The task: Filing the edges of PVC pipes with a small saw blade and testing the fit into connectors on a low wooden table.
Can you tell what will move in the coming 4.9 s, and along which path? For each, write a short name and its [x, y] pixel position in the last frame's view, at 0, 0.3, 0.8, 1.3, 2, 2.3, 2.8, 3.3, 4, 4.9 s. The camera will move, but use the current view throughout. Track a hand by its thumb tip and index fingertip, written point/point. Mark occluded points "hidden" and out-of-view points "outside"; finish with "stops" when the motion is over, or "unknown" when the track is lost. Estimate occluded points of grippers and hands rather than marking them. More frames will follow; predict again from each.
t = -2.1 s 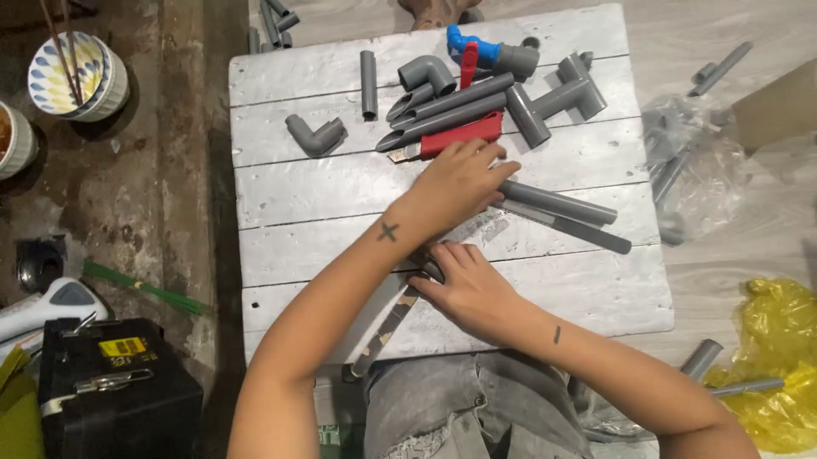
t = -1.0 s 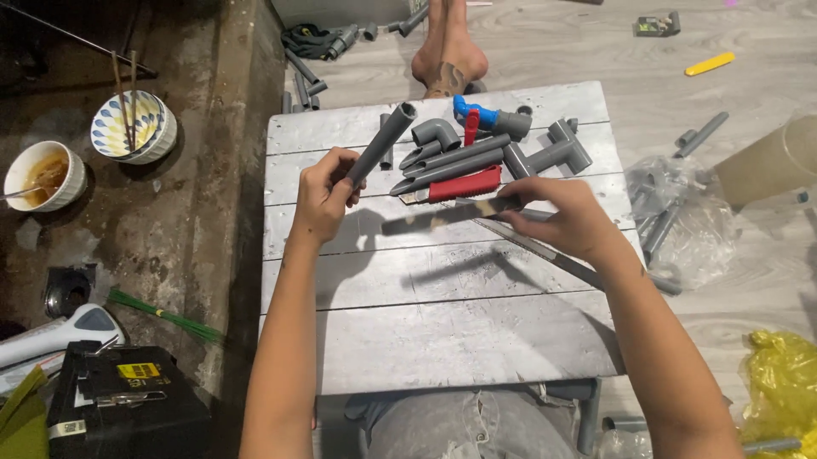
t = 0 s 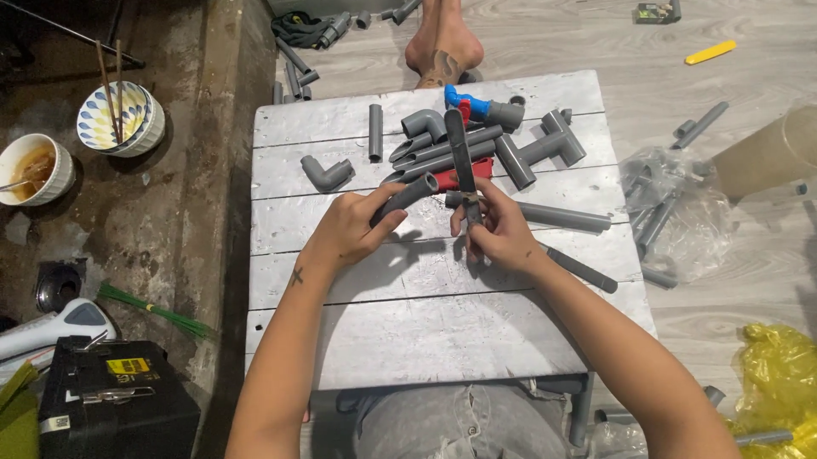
flat dark file with tape patches: [465, 179] [456, 185] [435, 199] [425, 201] [422, 201] [422, 200] [421, 205] [421, 211] stops
long gray PVC pipe: [387, 210] [377, 219] [368, 230] [368, 235] [368, 239] [371, 240] [366, 234] [367, 237] [376, 248] [371, 239]
left hand: [403, 207]/[404, 193] [398, 212]/[404, 197] [411, 213]/[409, 200] [414, 218]/[417, 208] [415, 218]/[401, 234] [419, 223]/[407, 240] [403, 213]/[396, 232] [403, 216]/[389, 239] [423, 232]/[410, 251] [411, 224]/[404, 243]
right hand: [477, 231]/[457, 176] [474, 213]/[452, 177] [455, 223]/[437, 181] [446, 232]/[425, 192] [441, 233]/[420, 190] [443, 233]/[422, 191] [443, 240]/[422, 198] [441, 243]/[417, 198] [442, 238]/[420, 197] [452, 240]/[425, 201]

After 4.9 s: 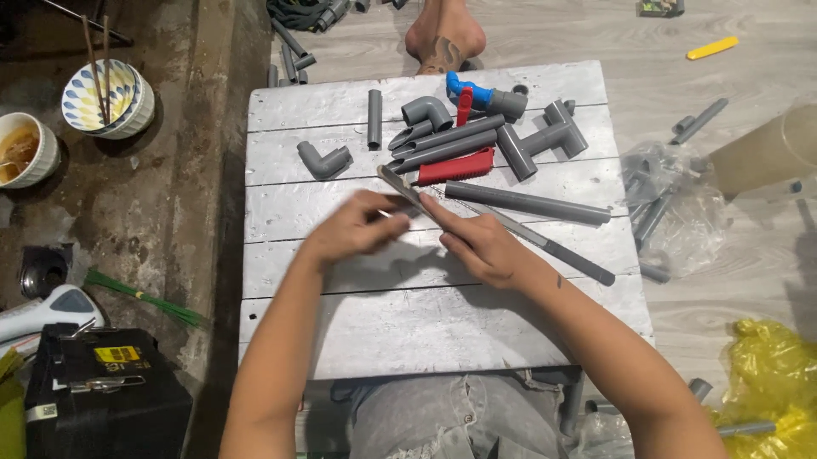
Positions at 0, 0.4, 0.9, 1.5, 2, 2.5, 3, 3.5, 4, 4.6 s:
flat dark file with tape patches: [421, 204] [457, 192] [420, 210] [417, 203] [440, 188] [452, 178] [470, 173] [444, 221] [442, 217] [438, 213]
left hand: [406, 217]/[399, 237] [397, 217]/[419, 204] [401, 228]/[419, 207] [415, 223]/[416, 226] [392, 203]/[404, 181] [406, 200]/[398, 224] [405, 205]/[407, 225] [401, 214]/[411, 219] [403, 207]/[401, 222] [409, 211]/[407, 222]
right hand: [448, 234]/[420, 194] [467, 213]/[448, 165] [443, 236]/[418, 197] [438, 230]/[417, 188] [457, 210]/[431, 171] [465, 193]/[439, 169] [464, 195]/[453, 177] [455, 215]/[432, 206] [438, 225]/[427, 198] [438, 220]/[413, 190]

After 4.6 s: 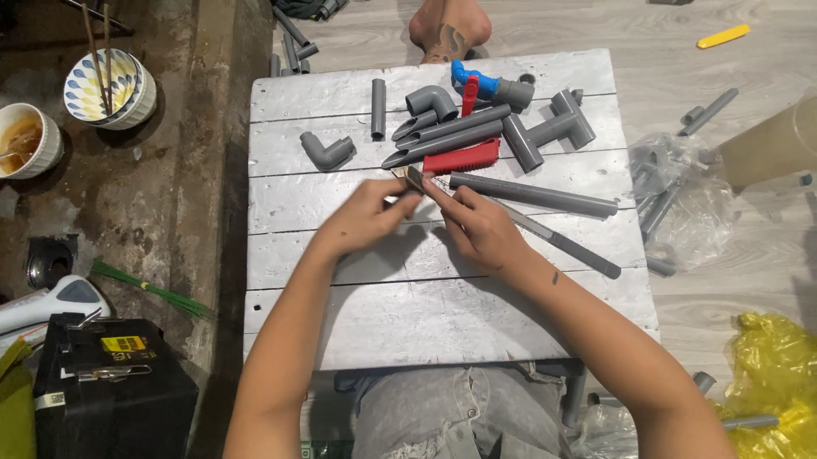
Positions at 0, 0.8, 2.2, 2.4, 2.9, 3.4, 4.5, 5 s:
long gray PVC pipe: [369, 217] [374, 212] [374, 231] [381, 233] [371, 228] [382, 235] [367, 226] [364, 213]
left hand: [417, 201]/[414, 212] [408, 191]/[427, 172] [418, 212]/[426, 220] [428, 219]/[434, 228] [406, 215]/[430, 207] [425, 223]/[438, 226] [418, 203]/[419, 217] [405, 192]/[421, 199]
right hand: [447, 211]/[422, 180] [457, 202]/[438, 163] [447, 218]/[417, 181] [445, 218]/[417, 182] [462, 212]/[437, 175] [445, 227]/[419, 191] stops

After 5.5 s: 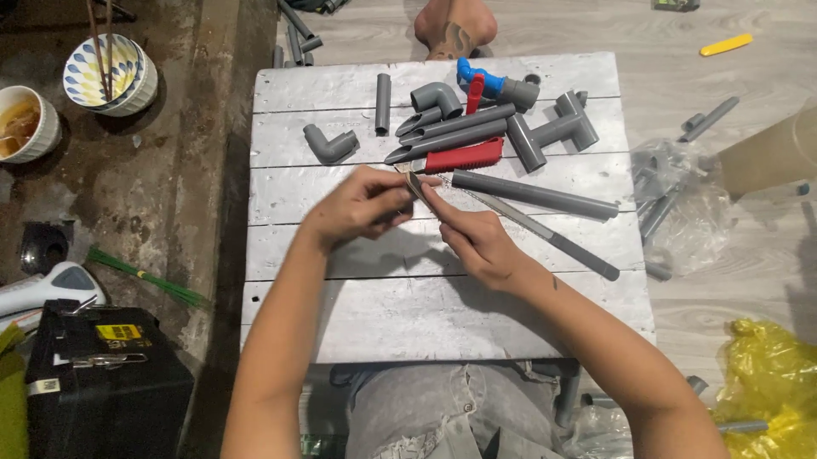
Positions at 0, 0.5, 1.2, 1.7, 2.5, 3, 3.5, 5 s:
flat dark file with tape patches: [437, 210] [434, 210] [482, 197] hidden hidden [740, 344] [440, 199] [435, 201]
long gray PVC pipe: [365, 208] [375, 229] [349, 197] [364, 197] [367, 198] [367, 208] [361, 215] [362, 220]
left hand: [410, 193]/[423, 206] [426, 213]/[428, 228] [384, 177]/[403, 177] [389, 176]/[404, 165] [397, 178]/[407, 173] [408, 193]/[411, 175] [417, 197]/[415, 193] [422, 199]/[415, 215]
right hand: [449, 225]/[422, 185] [442, 222]/[415, 181] [473, 206]/[451, 188] [663, 429]/[690, 441] [602, 414]/[620, 411] [614, 307]/[608, 319] [449, 211]/[425, 173] [446, 218]/[421, 177]

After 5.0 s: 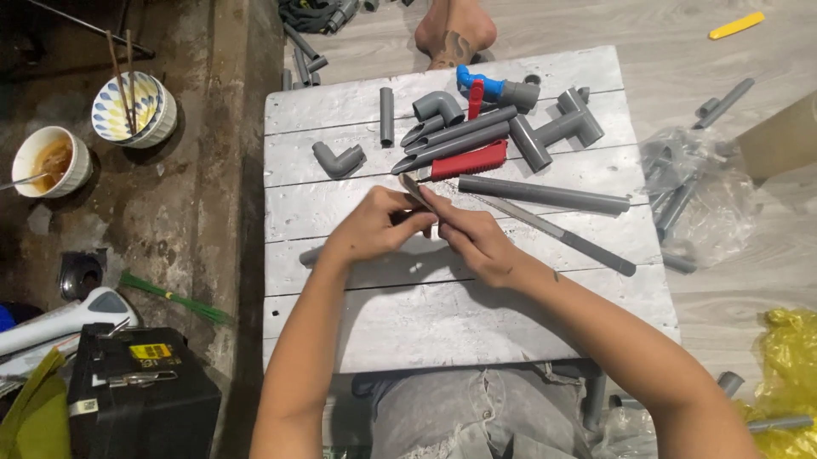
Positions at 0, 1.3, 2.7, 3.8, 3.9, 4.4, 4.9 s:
flat dark file with tape patches: [437, 212] [440, 210] [474, 185] [473, 185] [472, 178] [449, 188] [444, 196]
long gray PVC pipe: [368, 233] [374, 231] [394, 214] [385, 220] [379, 216] [370, 216] [384, 217]
left hand: [425, 211]/[419, 227] [433, 212]/[418, 227] [376, 161]/[372, 176] [436, 213]/[437, 190] [431, 204]/[435, 179] [423, 191]/[426, 166] [432, 196]/[431, 182]
right hand: [449, 228]/[422, 189] [449, 227]/[423, 183] [444, 212]/[448, 197] [451, 198]/[450, 193] [467, 190]/[462, 162] [456, 207]/[438, 161] [444, 206]/[431, 166]

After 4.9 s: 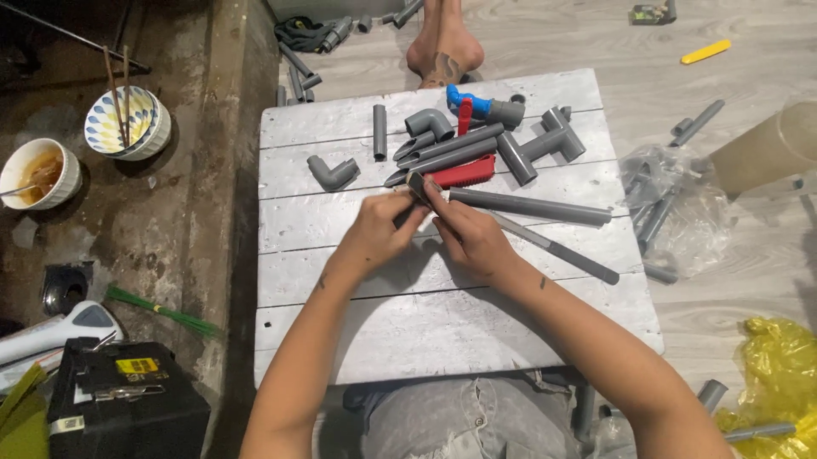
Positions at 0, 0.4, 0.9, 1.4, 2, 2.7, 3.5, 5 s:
flat dark file with tape patches: [438, 209] [439, 211] [462, 187] [454, 198] [458, 191] [452, 199] [467, 183] [452, 199]
long gray PVC pipe: [379, 229] [382, 227] [386, 214] [386, 219] [383, 222] [384, 224] [388, 229] [386, 240]
left hand: [426, 209]/[425, 196] [423, 208]/[425, 188] [419, 202]/[415, 166] [419, 208]/[416, 174] [420, 209]/[419, 175] [418, 212]/[418, 179] [412, 211]/[422, 182] [412, 215]/[426, 231]
right hand: [438, 218]/[425, 180] [442, 220]/[427, 186] [458, 203]/[445, 170] [450, 211]/[435, 182] [457, 206]/[442, 171] [454, 212]/[440, 175] [459, 204]/[455, 172] [459, 214]/[441, 179]

